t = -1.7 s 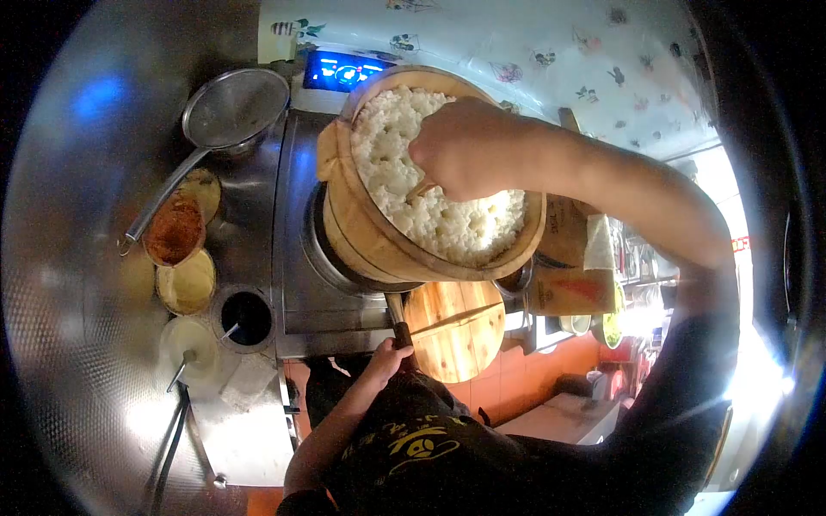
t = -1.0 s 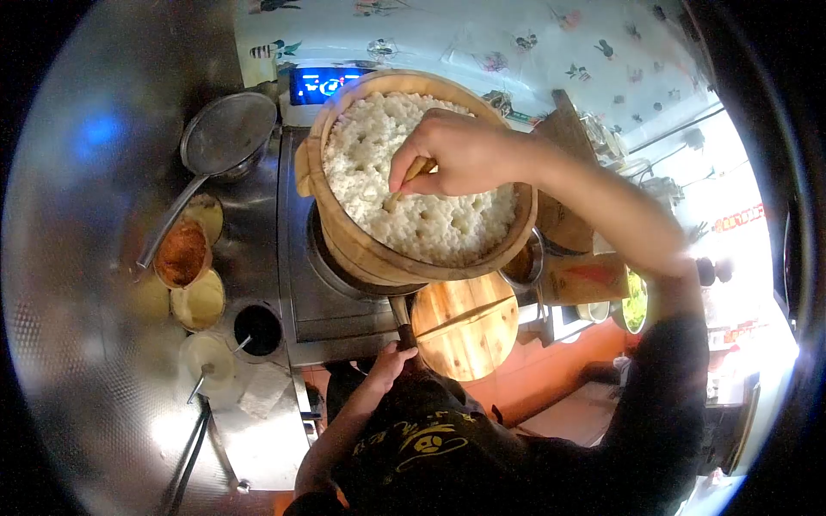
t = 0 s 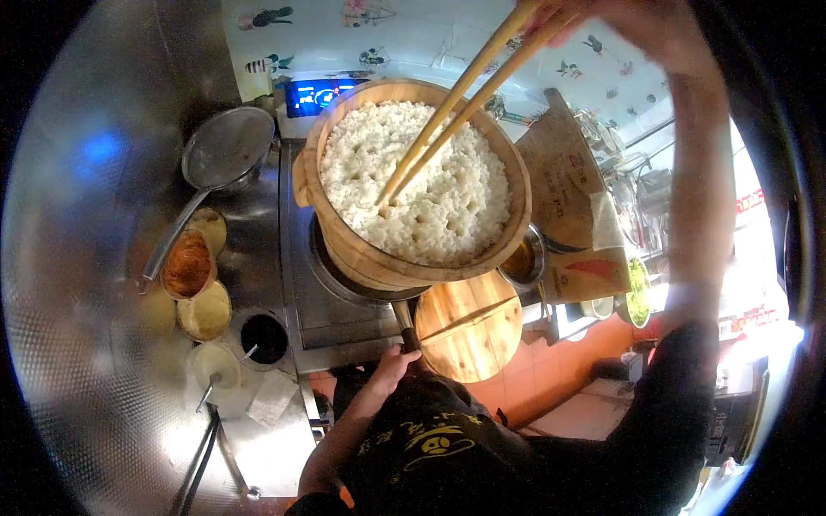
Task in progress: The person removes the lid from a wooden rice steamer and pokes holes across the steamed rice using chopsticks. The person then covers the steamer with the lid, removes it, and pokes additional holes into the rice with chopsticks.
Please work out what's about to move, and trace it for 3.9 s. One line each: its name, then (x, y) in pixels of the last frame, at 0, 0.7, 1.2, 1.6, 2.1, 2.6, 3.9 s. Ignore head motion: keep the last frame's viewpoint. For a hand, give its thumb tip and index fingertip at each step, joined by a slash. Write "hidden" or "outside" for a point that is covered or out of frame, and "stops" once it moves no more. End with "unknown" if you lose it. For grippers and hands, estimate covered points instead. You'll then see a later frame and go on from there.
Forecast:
pair of long wooden chopsticks: (467, 95) (377, 108) (360, 162) (346, 169) (356, 162) (368, 140) (368, 105)
right hand: outside (365, 121)/(369, 108) (385, 140)/(399, 131) (366, 153)/(375, 139) (360, 151)/(383, 140) (359, 158)/(364, 144) (354, 115)/(358, 108)

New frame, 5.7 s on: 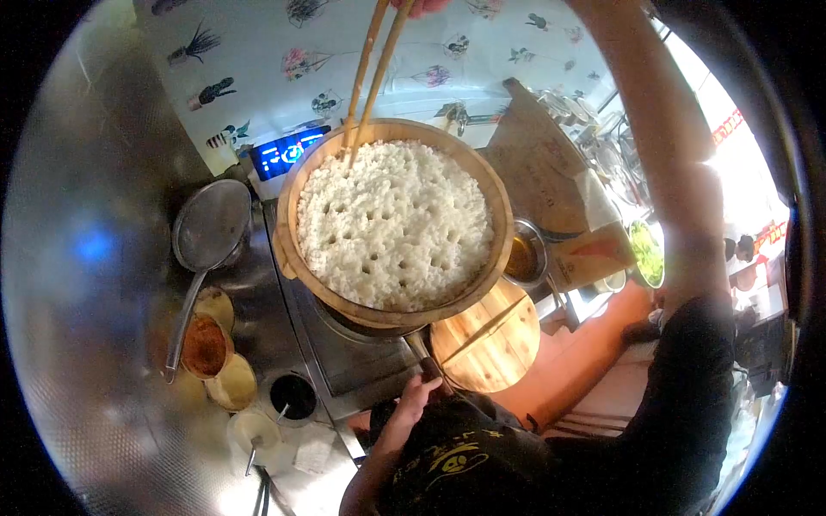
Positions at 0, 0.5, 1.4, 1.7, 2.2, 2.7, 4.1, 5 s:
pair of long wooden chopsticks: hidden (362, 135) (342, 154) (325, 157) (346, 146) (393, 53) (379, 142) (380, 136)

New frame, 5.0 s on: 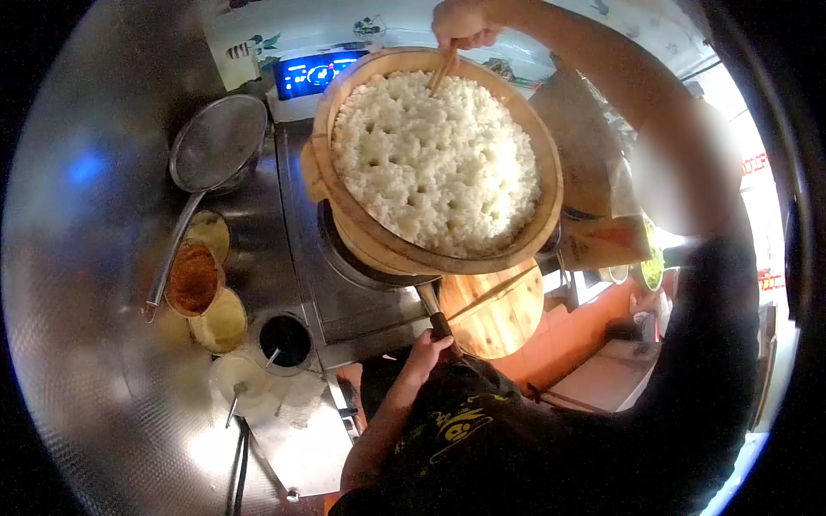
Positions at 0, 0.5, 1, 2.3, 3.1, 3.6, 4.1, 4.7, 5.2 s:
pair of long wooden chopsticks: (444, 64) (451, 67) (597, 22) (482, 81) (473, 83) (494, 75) (638, 57) (565, 71) (535, 102)
right hand: (446, 52)/(460, 52) (447, 46)/(453, 40) outside (491, 66)/(499, 67) (476, 70)/(491, 67) (484, 54)/(493, 61) (681, 11)/(675, 28) (570, 51)/(582, 59) (542, 95)/(546, 91)

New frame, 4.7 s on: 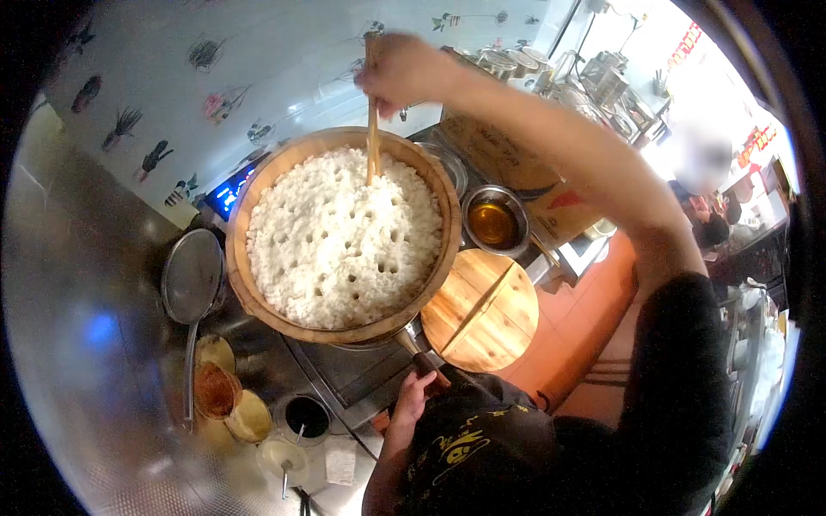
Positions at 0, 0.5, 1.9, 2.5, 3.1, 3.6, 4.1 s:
pair of long wooden chopsticks: (373, 110) (369, 155) (376, 127) (488, 80) (409, 171) (399, 189) (399, 185)
right hand: (365, 88)/(384, 84) (369, 145)/(376, 136) (371, 124)/(381, 128) (497, 49)/(490, 64) (409, 159)/(404, 150) (413, 169)/(414, 163) (404, 173)/(408, 162)

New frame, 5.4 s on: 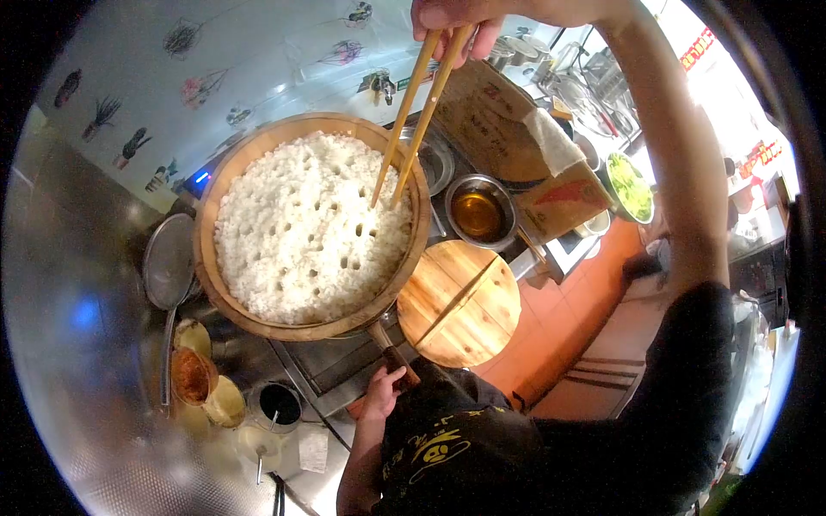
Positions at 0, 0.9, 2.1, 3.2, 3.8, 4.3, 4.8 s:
pair of long wooden chopsticks: (418, 106) (377, 179) (383, 186) (412, 113) (204, 218) (178, 228) (186, 223)
right hand: (430, 16)/(422, 29) (368, 171)/(372, 162) (405, 159)/(400, 151) outside (146, 139)/(188, 126) (121, 168)/(153, 148) (168, 217)/(179, 205)

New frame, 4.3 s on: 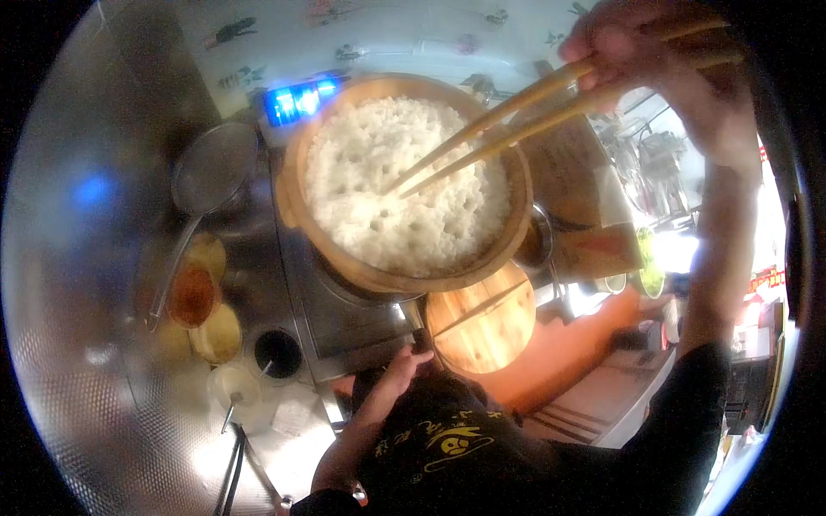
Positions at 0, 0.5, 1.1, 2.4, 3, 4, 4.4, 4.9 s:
pair of long wooden chopsticks: (542, 106) (516, 104) (412, 163) (386, 192) (418, 170) (531, 178) (578, 190) (574, 320)
right hand: (595, 35)/(581, 42) (513, 85)/(500, 83) (395, 185)/(393, 172) (420, 182)/(422, 169) (401, 190)/(400, 179) (583, 217)/(573, 211) (617, 236)/(608, 228) (592, 367)/(589, 365)

